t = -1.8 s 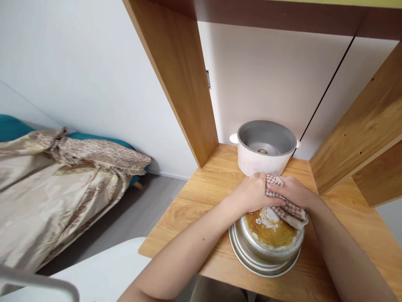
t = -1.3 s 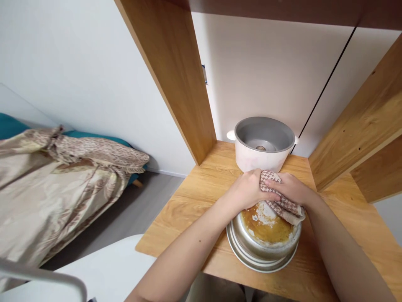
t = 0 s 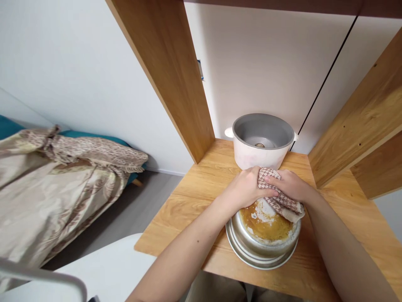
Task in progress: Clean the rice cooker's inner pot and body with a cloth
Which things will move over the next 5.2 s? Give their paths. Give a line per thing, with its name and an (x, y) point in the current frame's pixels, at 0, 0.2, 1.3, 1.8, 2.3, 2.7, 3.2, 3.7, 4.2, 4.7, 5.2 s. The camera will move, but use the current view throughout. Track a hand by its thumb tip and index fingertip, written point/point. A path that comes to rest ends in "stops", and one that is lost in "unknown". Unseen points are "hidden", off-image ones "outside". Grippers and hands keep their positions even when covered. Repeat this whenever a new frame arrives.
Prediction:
pink checkered cloth: (280, 196) (280, 196) (279, 197) (278, 195) (278, 195) (277, 194) (276, 194) (276, 193) (276, 194) (273, 192) (271, 191)
left hand: (277, 192)/(263, 177) (277, 192)/(263, 177) (277, 190)/(263, 176) (276, 189)/(262, 176) (275, 188)/(262, 174) (275, 189)/(262, 173) (273, 187)/(261, 171) (273, 186)/(259, 168) (271, 185)/(259, 168) (267, 179)/(254, 168) (264, 270)/(269, 212)

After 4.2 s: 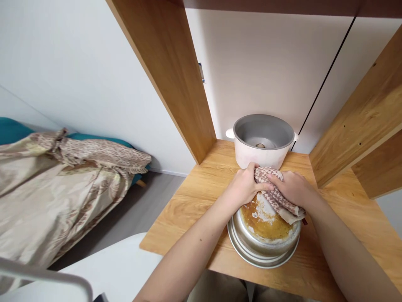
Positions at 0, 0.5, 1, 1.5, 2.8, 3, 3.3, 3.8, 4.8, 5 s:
stained metal inner pot: (265, 226) (266, 228) (270, 229) (273, 229) (270, 227) stops
left hand: (272, 185)/(260, 168) (267, 179)/(255, 169) (265, 268)/(270, 212) (276, 261)/(272, 206) (263, 183)/(261, 170) stops
right hand: (269, 175)/(276, 186) (266, 174)/(272, 183) (264, 174)/(271, 183) (264, 175)/(269, 183) (264, 178)/(268, 187) (265, 176)/(273, 186) (265, 177)/(270, 187) (264, 180)/(262, 180) (265, 178)/(267, 183) (264, 179)/(265, 183)

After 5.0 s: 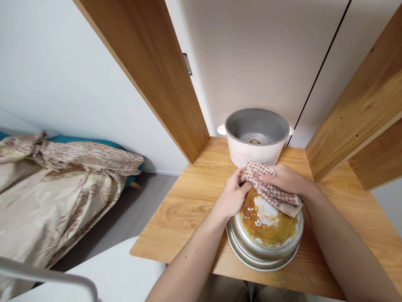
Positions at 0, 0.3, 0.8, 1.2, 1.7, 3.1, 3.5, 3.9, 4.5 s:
right hand: (259, 177)/(260, 180) (260, 175)/(264, 181) (259, 175)/(263, 180) (259, 174)/(265, 181) (259, 176)/(262, 181) (258, 174)/(266, 183) (259, 173)/(266, 183) (258, 172)/(269, 182) (259, 171)/(269, 181)

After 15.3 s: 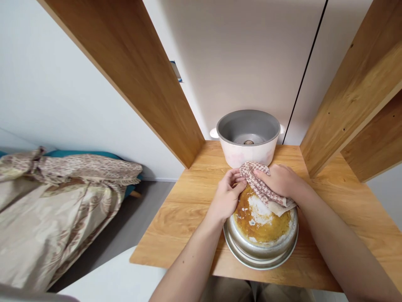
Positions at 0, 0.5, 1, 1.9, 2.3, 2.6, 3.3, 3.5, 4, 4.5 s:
left hand: (251, 181)/(244, 173) (251, 181)/(244, 172) (251, 180)/(245, 172) (249, 182)/(244, 171) (247, 181)/(241, 170) (247, 183)/(243, 173) (247, 184)/(243, 178) (247, 185)/(244, 180) stops

